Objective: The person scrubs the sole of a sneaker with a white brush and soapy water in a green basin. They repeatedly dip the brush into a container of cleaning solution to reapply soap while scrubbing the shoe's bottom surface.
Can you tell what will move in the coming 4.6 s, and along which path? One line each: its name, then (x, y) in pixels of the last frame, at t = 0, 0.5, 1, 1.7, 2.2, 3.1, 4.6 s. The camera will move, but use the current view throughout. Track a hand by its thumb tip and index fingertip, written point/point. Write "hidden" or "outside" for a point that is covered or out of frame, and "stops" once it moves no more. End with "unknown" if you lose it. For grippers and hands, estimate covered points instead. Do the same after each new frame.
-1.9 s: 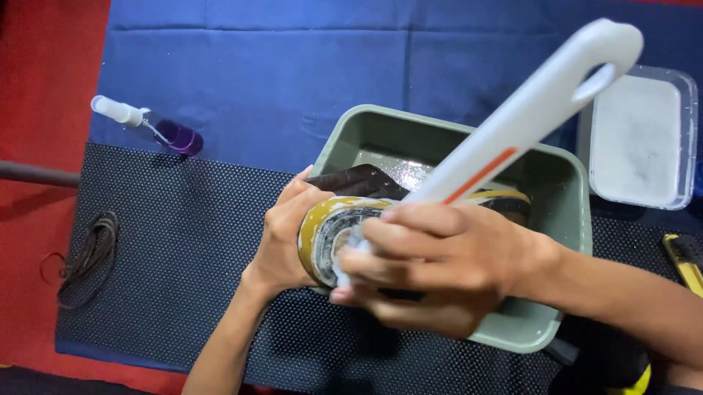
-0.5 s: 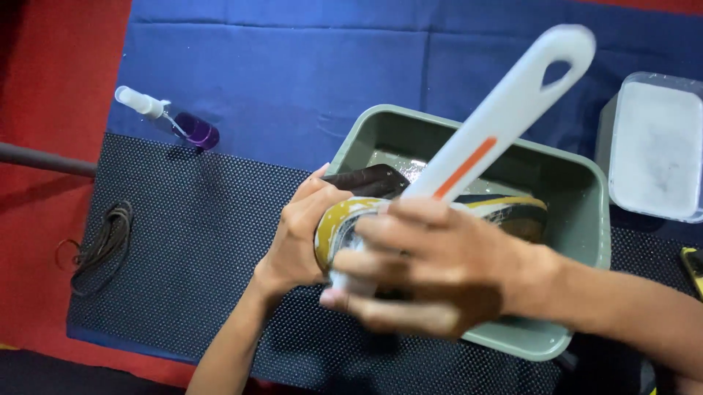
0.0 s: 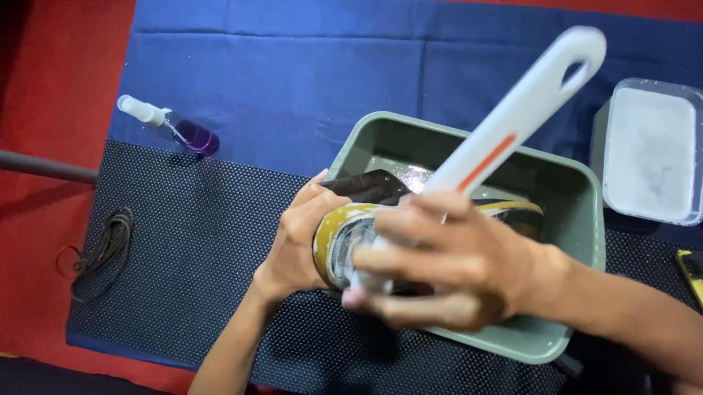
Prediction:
white scrub brush with orange stripe: (475, 162) (498, 152) (514, 150) (544, 141) (550, 149) (560, 170) (579, 158)
left hand: (363, 269)/(352, 214) (364, 267)/(354, 210) (366, 269)/(354, 210) (375, 268)/(362, 206) (378, 269)/(365, 210) (374, 272)/(359, 213) (370, 265)/(355, 210)
right hand: (364, 303)/(361, 299) (403, 279)/(397, 276) (422, 270)/(416, 265) (444, 250)/(428, 241) (454, 260)/(439, 251) (461, 270)/(444, 269) (487, 252)/(461, 245)

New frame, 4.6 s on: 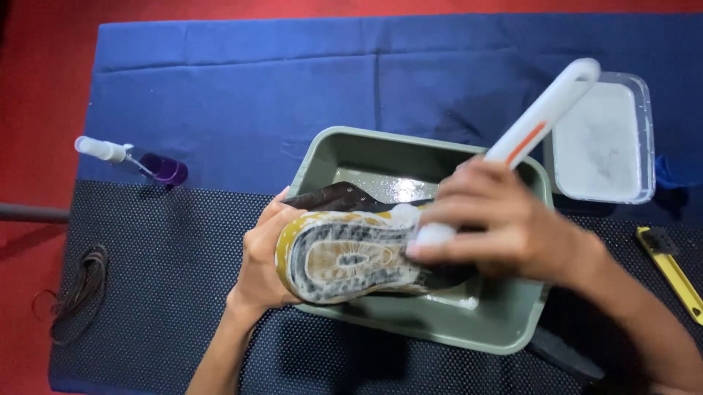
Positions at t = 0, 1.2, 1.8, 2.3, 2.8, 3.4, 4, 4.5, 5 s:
white scrub brush with orange stripe: (505, 154) (489, 176) (465, 209) (461, 219) (445, 215) (435, 188) (407, 153) (389, 157) (390, 190)
left hand: (334, 276)/(317, 223) (335, 274)/(319, 226) (335, 273)/(318, 225) (334, 272)/(318, 224) (335, 275)/(321, 223) (333, 284)/(319, 219) (331, 283)/(320, 217) (315, 254)/(320, 216) (309, 238)/(318, 221)
right hand: (436, 251)/(413, 247) (413, 277)/(399, 274) (393, 317)/(378, 312) (374, 324)/(371, 323) (373, 328)/(352, 328) (361, 309)/(343, 309) (349, 268)/(319, 272) (305, 292)/(274, 289) (290, 316)/(255, 303)

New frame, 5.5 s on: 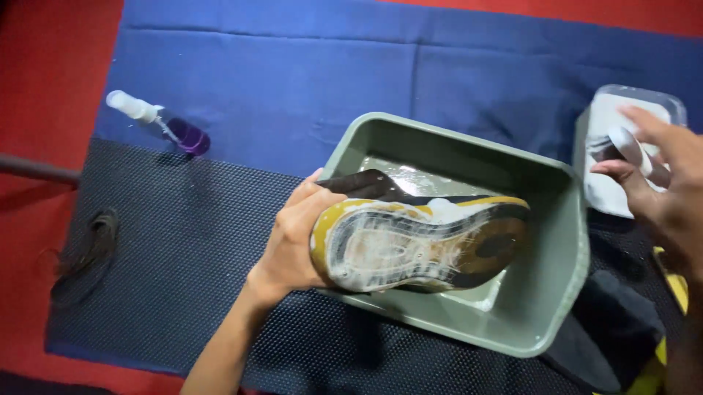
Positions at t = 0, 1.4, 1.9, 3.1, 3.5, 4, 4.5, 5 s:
white scrub brush with orange stripe: (635, 154) (659, 200) (644, 186) (659, 191) (663, 189) (662, 188) stops
left hand: (365, 268)/(354, 206) (348, 238)/(342, 209) (351, 239)/(344, 211) (356, 250)/(344, 210) (360, 262)/(343, 210) (357, 253)/(345, 209) (353, 248)/(343, 209) (360, 262)/(344, 209)
right hand: (603, 164)/(622, 117) (642, 198)/(654, 196) (629, 185)/(639, 184) (643, 192)/(649, 187) (646, 185)/(658, 182) (649, 189)/(660, 183) (645, 192)/(655, 184) (644, 191)/(653, 184)

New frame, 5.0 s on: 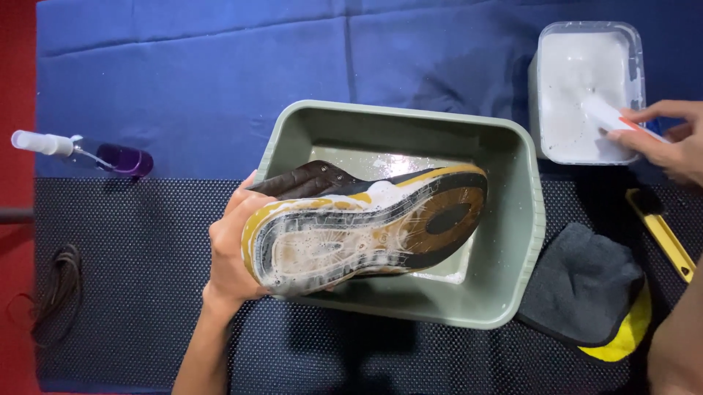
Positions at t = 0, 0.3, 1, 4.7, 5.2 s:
white scrub brush with orange stripe: (626, 126) (626, 121) (627, 125) hidden (679, 107)
left hand: (303, 264)/(284, 210) (299, 250)/(283, 212) (303, 268)/(284, 211) (298, 261)/(282, 214) (300, 269)/(279, 214)

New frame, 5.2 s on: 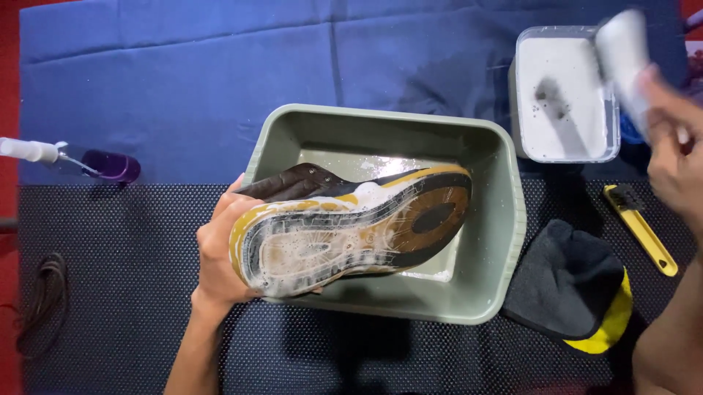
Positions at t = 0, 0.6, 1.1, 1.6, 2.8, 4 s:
white scrub brush with orange stripe: (650, 104) (639, 109) (631, 98) (413, 156) (342, 141) (340, 118)
black and yellow sneaker: (347, 229) (347, 228) (345, 229) (333, 228) stops
left hand: (292, 267)/(271, 214) (290, 263)/(271, 215) (292, 259)/(268, 212) (301, 273)/(277, 206) (283, 255)/(277, 207) (290, 260)/(278, 207)
right hand: (645, 110)/(642, 75) (639, 107)/(655, 64) (623, 127)/(633, 108) (401, 189)/(320, 171) (260, 255)/(245, 257) (264, 234)/(251, 248)

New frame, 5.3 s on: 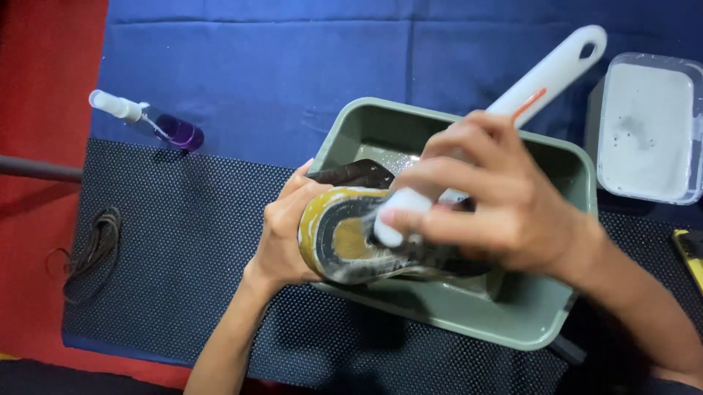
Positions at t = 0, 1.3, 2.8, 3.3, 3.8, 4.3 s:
white scrub brush with orange stripe: (491, 126) (501, 139) (523, 142) (538, 142) (542, 170) (465, 173)
right hand: (415, 220)/(405, 229) (424, 229)/(409, 227) (442, 240)/(420, 233) (448, 208)/(410, 213) (486, 216)/(432, 218) (345, 281)/(367, 277)

